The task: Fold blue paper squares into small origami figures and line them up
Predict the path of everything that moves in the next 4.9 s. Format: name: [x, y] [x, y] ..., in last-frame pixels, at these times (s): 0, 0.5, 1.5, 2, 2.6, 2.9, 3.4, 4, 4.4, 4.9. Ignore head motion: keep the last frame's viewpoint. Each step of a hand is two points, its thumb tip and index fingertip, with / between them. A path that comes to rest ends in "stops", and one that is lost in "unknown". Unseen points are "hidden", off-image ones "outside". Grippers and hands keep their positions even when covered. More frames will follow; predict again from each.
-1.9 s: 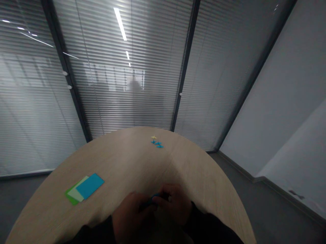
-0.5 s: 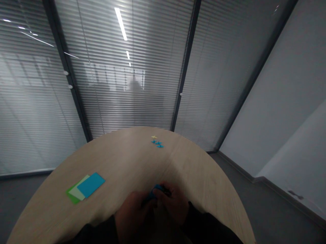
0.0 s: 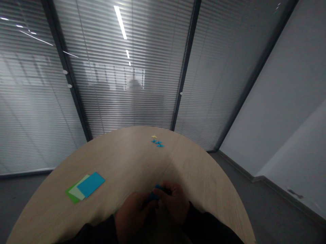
left hand: [156, 203]/[161, 206] [158, 200]/[159, 210] [159, 198]/[161, 208] [156, 195]/[157, 203] [156, 196]/[157, 205] [156, 198]/[156, 211] [157, 194]/[158, 200] [155, 194]/[154, 203] [156, 193]/[156, 200] [154, 190]/[153, 201]
right hand: [154, 189]/[158, 196] [154, 188]/[158, 196] [153, 189]/[156, 196] [153, 190]/[155, 195] [153, 193]/[155, 199] [168, 173]/[166, 179] [155, 190]/[158, 195] [166, 173]/[168, 181] [157, 188]/[161, 193] [158, 190]/[154, 184]

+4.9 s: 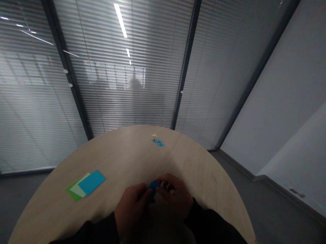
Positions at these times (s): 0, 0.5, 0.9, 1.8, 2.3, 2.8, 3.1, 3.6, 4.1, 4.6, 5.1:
small blue paper square: [154, 186] [154, 185] [154, 186] [151, 188] [153, 178] [154, 183] [153, 185] [154, 187] [155, 190] [156, 193] [155, 187]
left hand: [154, 188]/[153, 199] [154, 187]/[152, 198] [153, 188]/[152, 195] [148, 181]/[148, 188] [150, 189]/[149, 181] [152, 190]/[150, 178] [154, 191]/[156, 181] [153, 186]/[155, 180] [151, 186]/[154, 183] [152, 187]/[156, 185] [152, 184]/[151, 176]
right hand: [158, 188]/[154, 182] [160, 186]/[156, 179] [161, 190]/[156, 177] [165, 192]/[158, 188] [160, 185]/[159, 184] [156, 186]/[161, 186] [155, 187]/[158, 183] [154, 185]/[157, 190] [154, 184]/[159, 192] [156, 185]/[157, 188] [158, 181]/[161, 187]

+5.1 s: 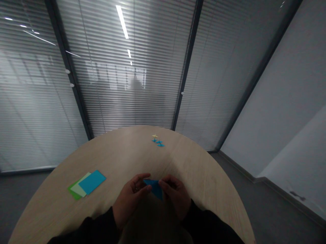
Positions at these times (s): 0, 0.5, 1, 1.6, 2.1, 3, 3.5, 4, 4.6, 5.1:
small blue paper square: [155, 188] [152, 190] [150, 191] [151, 181] [151, 182] [150, 181] [153, 179] [155, 177] stops
left hand: [152, 185]/[151, 177] [148, 179]/[150, 183] [146, 177]/[148, 184] [157, 186]/[159, 190] [152, 181]/[153, 187] [148, 177]/[148, 187] [150, 179]/[151, 189] [153, 183]/[153, 195] [153, 187]/[154, 198] [153, 190]/[155, 202]

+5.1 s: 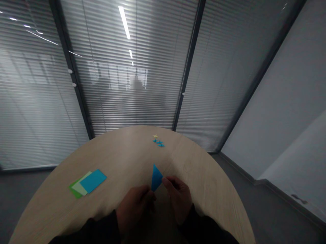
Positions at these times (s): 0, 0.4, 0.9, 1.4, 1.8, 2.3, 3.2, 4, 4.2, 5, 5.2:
small blue paper square: [156, 178] [152, 185] [148, 189] [146, 189] [146, 190] [147, 194] [158, 186] [158, 182] [155, 178] [159, 184] [159, 183]
left hand: [154, 190]/[155, 202] [151, 181]/[151, 187] [147, 176]/[146, 186] [145, 175]/[145, 186] [146, 175]/[147, 184] [149, 179]/[150, 187] [152, 185]/[149, 195] [150, 182]/[148, 192] [148, 178]/[148, 190] [155, 191]/[159, 186] [154, 191]/[158, 187]
right hand: [163, 177]/[163, 184] [158, 183]/[159, 189] [154, 187]/[155, 193] [149, 193]/[151, 198] [149, 197]/[151, 201] [148, 194]/[149, 197] [157, 183]/[158, 189] [167, 172]/[162, 175] [160, 178]/[156, 180] [154, 190]/[160, 194] [154, 191]/[160, 195]

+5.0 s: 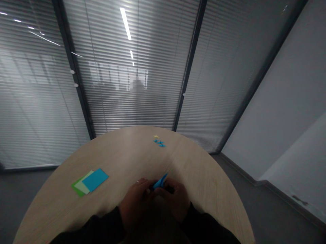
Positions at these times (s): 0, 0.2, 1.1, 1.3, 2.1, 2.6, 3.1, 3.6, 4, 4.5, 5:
small blue paper square: [160, 183] [160, 182] [153, 178] [153, 182] [156, 184] [155, 182] [154, 182] [151, 183] [152, 187] stops
left hand: [157, 190]/[160, 186] [156, 190]/[160, 186] [147, 176]/[148, 185] [146, 178]/[148, 168] [148, 189]/[154, 186] [152, 190]/[148, 192] [155, 189]/[151, 169] [154, 185]/[153, 175] [155, 185]/[154, 191] stops
right hand: [156, 189]/[161, 193] [156, 190]/[161, 195] [162, 189]/[155, 181] [162, 188]/[156, 183] [164, 189]/[158, 185] [159, 188]/[161, 189] [157, 189]/[159, 189] [155, 193]/[157, 189] [156, 189]/[158, 192] [156, 189]/[160, 191] [156, 189]/[160, 190]

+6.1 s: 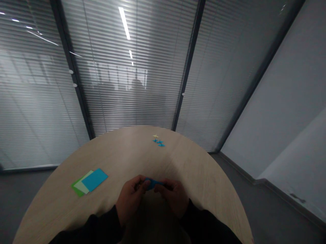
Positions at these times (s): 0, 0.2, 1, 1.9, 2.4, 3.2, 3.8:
small blue paper square: [152, 184] [152, 184] [154, 183] [154, 179] [152, 177] [145, 180] [147, 180]
right hand: [155, 186]/[155, 190] [157, 182]/[155, 191] [157, 183]/[157, 189] [151, 187]/[149, 193] [150, 190]/[147, 195] [153, 188]/[153, 197] [153, 190]/[153, 198]

